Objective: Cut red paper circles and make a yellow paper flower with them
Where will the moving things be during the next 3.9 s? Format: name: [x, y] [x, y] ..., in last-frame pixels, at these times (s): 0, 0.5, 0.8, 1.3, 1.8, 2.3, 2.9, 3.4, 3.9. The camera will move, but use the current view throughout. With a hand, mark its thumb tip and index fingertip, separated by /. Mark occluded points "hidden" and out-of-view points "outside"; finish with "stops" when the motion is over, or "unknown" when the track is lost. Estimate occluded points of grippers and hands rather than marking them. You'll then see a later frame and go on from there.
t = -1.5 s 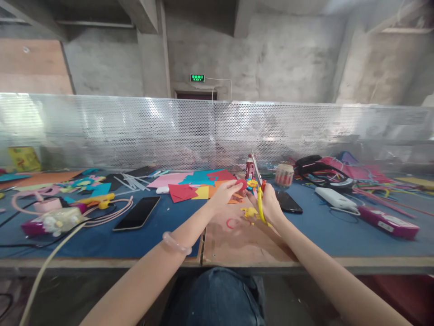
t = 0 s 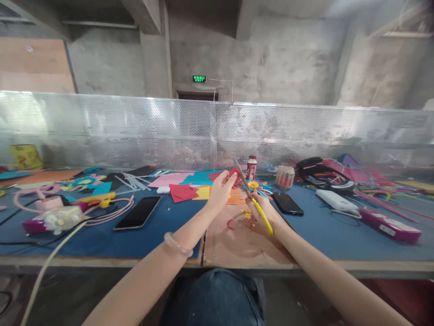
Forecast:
left hand: [237, 174]/[236, 181] [238, 175]/[236, 183] [239, 175]/[237, 183] [236, 174]/[234, 182] [234, 173]/[232, 182] [234, 172]/[233, 180] [231, 171]/[231, 178] stops

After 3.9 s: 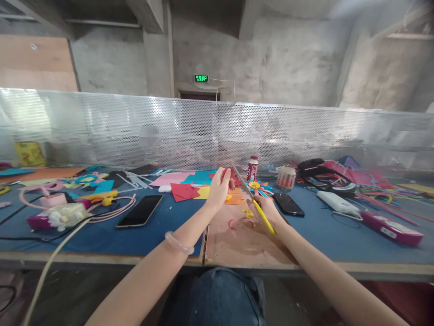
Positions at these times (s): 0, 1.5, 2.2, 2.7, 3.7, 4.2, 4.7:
right hand: [248, 202]/[254, 208] [247, 202]/[249, 208] [248, 202]/[250, 209] [248, 204]/[251, 210] [244, 203]/[245, 207] stops

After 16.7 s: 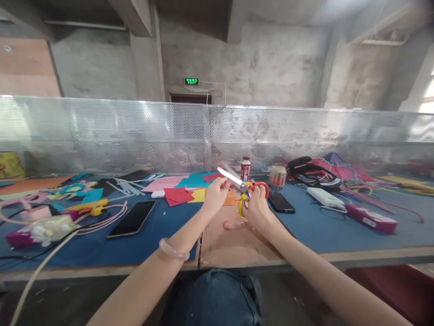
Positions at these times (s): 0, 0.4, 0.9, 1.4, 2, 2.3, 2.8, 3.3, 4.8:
scissors with yellow and red handles: [245, 188] [242, 173] [240, 174] [243, 173] [241, 197] [243, 204] [239, 206] [232, 213] [224, 214]
right hand: [246, 201]/[248, 188] [234, 182]/[238, 179] [233, 187]/[240, 184] [234, 183]/[246, 177] [231, 203]/[230, 204] [233, 203]/[231, 209] [226, 206]/[224, 212] [228, 215]/[226, 211] [219, 215]/[220, 213]

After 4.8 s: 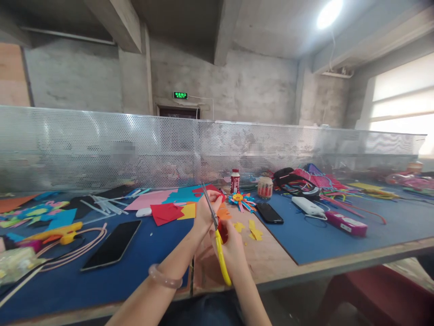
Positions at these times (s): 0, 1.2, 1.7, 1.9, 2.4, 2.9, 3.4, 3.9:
scissors with yellow and red handles: [218, 230] [216, 230] [219, 229] [221, 228] [221, 228] [225, 228] [229, 228] [228, 230]
left hand: [222, 197]/[220, 197] [219, 194]/[221, 192] [218, 193]/[216, 194] [216, 191]/[215, 193] [216, 192]/[216, 194] [214, 190]/[214, 193] [215, 192]/[219, 204] [217, 193]/[218, 206]
right hand: [212, 232]/[214, 230] [212, 234]/[213, 232] [214, 233]/[216, 228] [215, 230]/[217, 228] [216, 231]/[216, 229] [219, 228]/[219, 229] [219, 229]/[219, 235] [220, 231]/[220, 241]

